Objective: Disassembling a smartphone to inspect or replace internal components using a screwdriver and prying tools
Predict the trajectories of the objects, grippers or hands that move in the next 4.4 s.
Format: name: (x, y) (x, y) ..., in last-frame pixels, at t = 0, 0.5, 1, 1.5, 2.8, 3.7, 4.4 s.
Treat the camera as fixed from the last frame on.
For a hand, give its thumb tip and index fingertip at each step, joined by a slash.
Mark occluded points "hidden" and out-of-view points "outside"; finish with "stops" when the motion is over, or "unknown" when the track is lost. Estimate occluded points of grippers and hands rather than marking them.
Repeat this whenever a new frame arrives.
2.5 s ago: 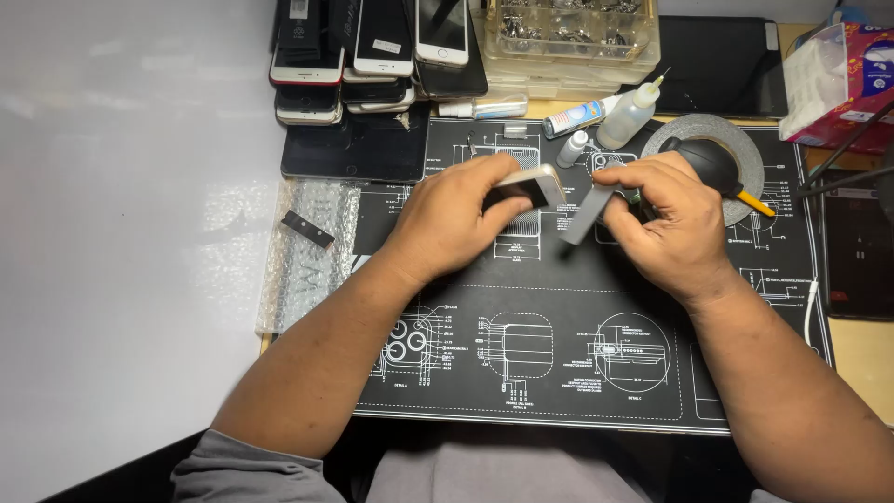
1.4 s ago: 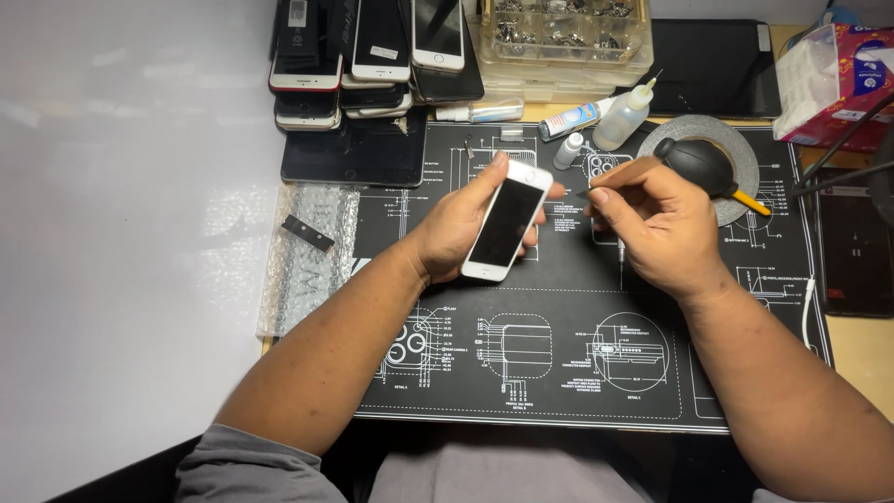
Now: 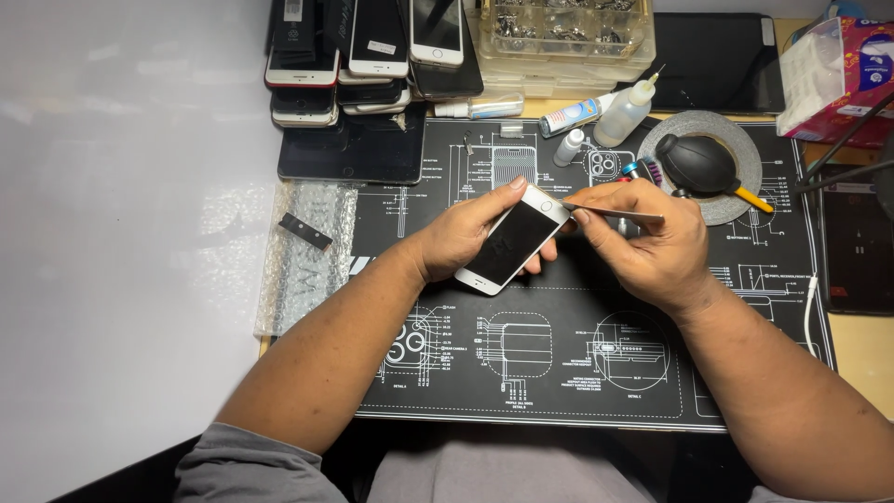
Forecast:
flat metal pry tool: (615, 214) (603, 217) (607, 221) (609, 215) (624, 242) (608, 253) (622, 253)
right hand: (573, 212)/(585, 216) (567, 203)/(575, 211) (572, 208)/(580, 219) (572, 206)/(582, 214) (573, 230)/(593, 241) stops

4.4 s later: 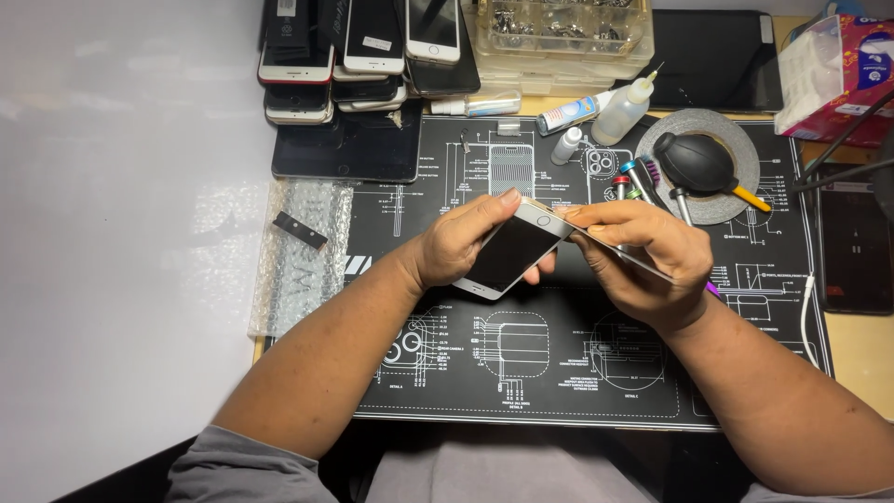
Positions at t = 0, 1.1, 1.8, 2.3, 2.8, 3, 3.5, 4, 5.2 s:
white smartphone: (513, 249) (511, 248) (488, 210) (479, 194) (502, 209) (500, 208) (439, 164) (496, 205) (509, 244)
flat metal pry tool: (620, 254) (604, 254) (619, 221) (558, 223) stops
small clear dropper bottle: (566, 145) (566, 145) (566, 145) (566, 145) (561, 149) (531, 148) (520, 156) (581, 174) (578, 203)
left hand: (520, 196)/(551, 253) (519, 196)/(554, 252) (491, 147)/(531, 193) (456, 147)/(525, 152) (487, 171)/(546, 180) (484, 165)/(544, 180) (400, 122)/(481, 111) (485, 153)/(543, 171) (521, 181)/(545, 221)
right hand: (568, 233)/(587, 243) (568, 229)/(576, 242) (591, 208)/(612, 219) (579, 191)/(596, 140) (567, 165)/(575, 154) (569, 172)/(579, 157) (525, 167)/(526, 129) (586, 178)/(590, 150) (565, 202)/(569, 177)

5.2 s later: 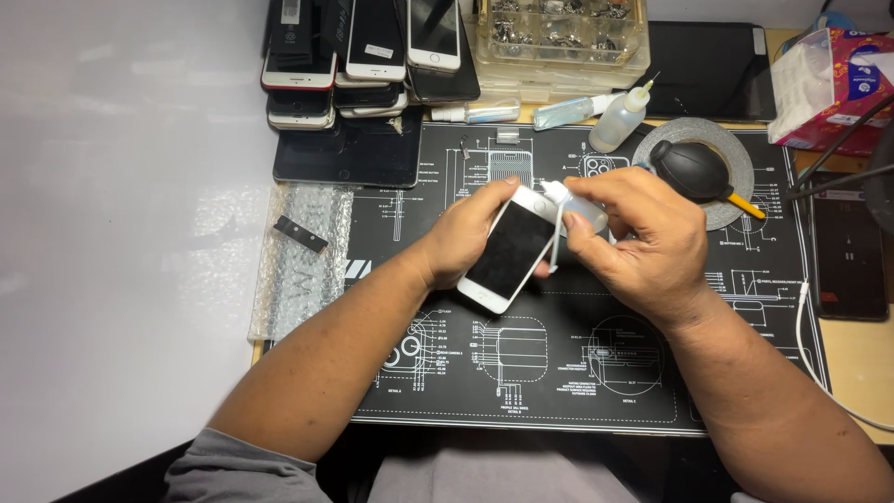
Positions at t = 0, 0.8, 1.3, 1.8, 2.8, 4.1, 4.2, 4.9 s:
white smartphone: (510, 250) (508, 248) (507, 249) (504, 250) (494, 236) (490, 225) stops
small clear dropper bottle: (578, 210) (581, 211) (579, 210) (581, 212) (588, 212) (581, 211) (582, 211) (562, 244)
left hand: (522, 187)/(545, 227) (543, 237)/(545, 221) (537, 243)/(538, 230) (538, 247)/(539, 236) (527, 227)/(530, 216) (513, 180)/(518, 185) (510, 179)/(515, 184) (505, 176)/(510, 181)
right hand: (565, 209)/(569, 184) (571, 217)/(569, 191) (568, 212)/(566, 192) (569, 213)/(567, 195) (577, 211)/(573, 196) (568, 211)/(568, 193) (567, 214)/(567, 196) (551, 247)/(543, 232)

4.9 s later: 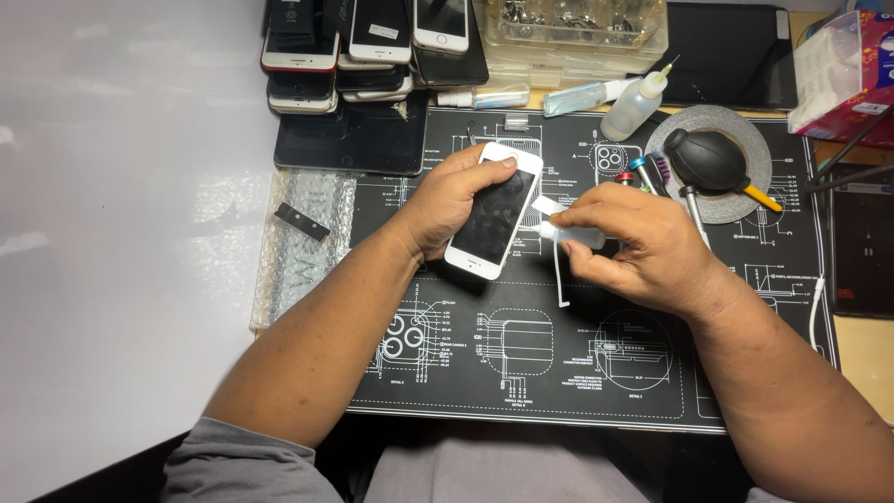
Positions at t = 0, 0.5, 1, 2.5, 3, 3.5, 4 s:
white smartphone: (494, 211) (493, 210) (493, 209) (487, 173) (489, 187) (494, 181) (511, 212)
flat metal pry tool: (553, 210) (553, 210) (553, 210) (553, 210) (551, 211) (602, 207) (618, 166)
small clear dropper bottle: (573, 236) (559, 258) (553, 272) (589, 143) stops
left hand: (514, 164)/(519, 170) (512, 162)/(519, 168) (510, 162)/(517, 163) (522, 152)/(514, 145) (507, 145)/(515, 131) (450, 115)/(516, 126) (498, 144)/(552, 168)
right hand: (560, 239)/(553, 224) (545, 263)/(537, 252) (544, 278)/(534, 268) (629, 166)/(622, 138) (556, 224)/(571, 216) (610, 181)/(624, 188) (624, 164)/(632, 167)

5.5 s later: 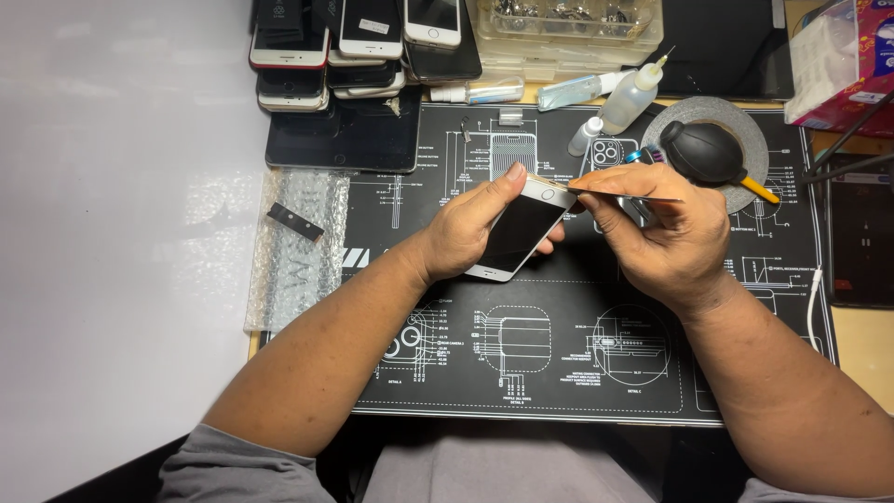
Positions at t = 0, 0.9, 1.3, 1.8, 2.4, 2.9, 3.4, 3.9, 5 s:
white smartphone: (520, 229) (501, 193) (486, 179) (489, 179) (489, 181) (529, 198) (549, 249) stops
flat metal pry tool: (626, 196) (636, 198) (535, 208) stops
silver screwdriver with black cap: (695, 213) (695, 213) (695, 213) (695, 213) (695, 213) (693, 150) (673, 183) (679, 185) (692, 200)
left hand: (521, 164)/(564, 216) (470, 133)/(548, 149) (519, 153)/(525, 138) (517, 153)/(529, 141) (517, 154)/(529, 143) (544, 199)/(565, 190) (574, 271)/(595, 260) (573, 268)/(594, 255) (577, 268)/(601, 260)
right hand: (582, 197)/(592, 192) (605, 195)/(601, 201) (595, 224)/(594, 216) (680, 225)/(681, 231) (716, 218)/(731, 242) (700, 160)/(699, 172) (652, 200)/(787, 102) (649, 203)/(768, 118) (672, 228)/(796, 139)

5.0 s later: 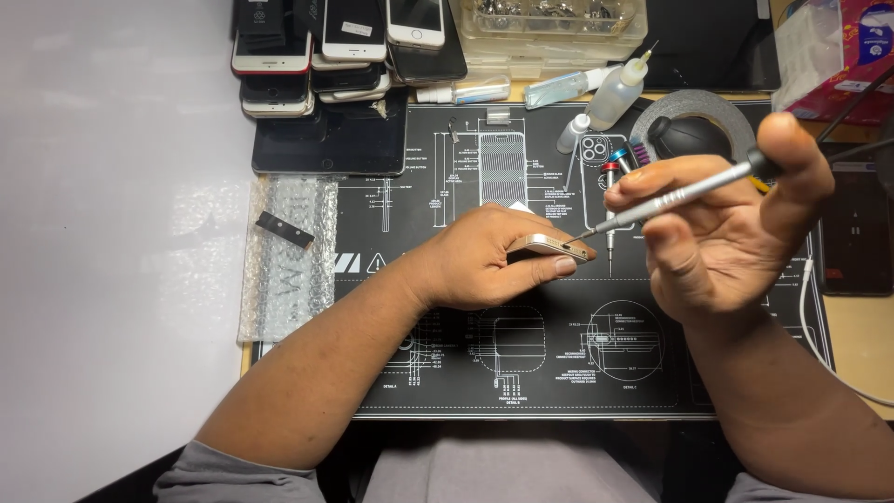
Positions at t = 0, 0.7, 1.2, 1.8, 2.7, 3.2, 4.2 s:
white smartphone: (545, 249) (545, 245) (546, 244) (545, 243) (478, 264) (478, 263) (475, 270)
silver screwdriver with black cap: (673, 198) (672, 196) (676, 198) (670, 197) (591, 264) (576, 246) (566, 258)
left hand: (566, 267)/(591, 258) (566, 262)/(587, 252) (566, 264)/(589, 253) (565, 264)/(590, 250) (523, 269)/(526, 260) (528, 267)/(518, 259) (514, 322)/(523, 241)
right hand: (659, 225)/(778, 132) (660, 215)/(788, 128) (644, 217)/(793, 132) (640, 230)/(792, 127) (546, 247)/(538, 239) (538, 235)/(536, 233) (526, 253)/(543, 252)

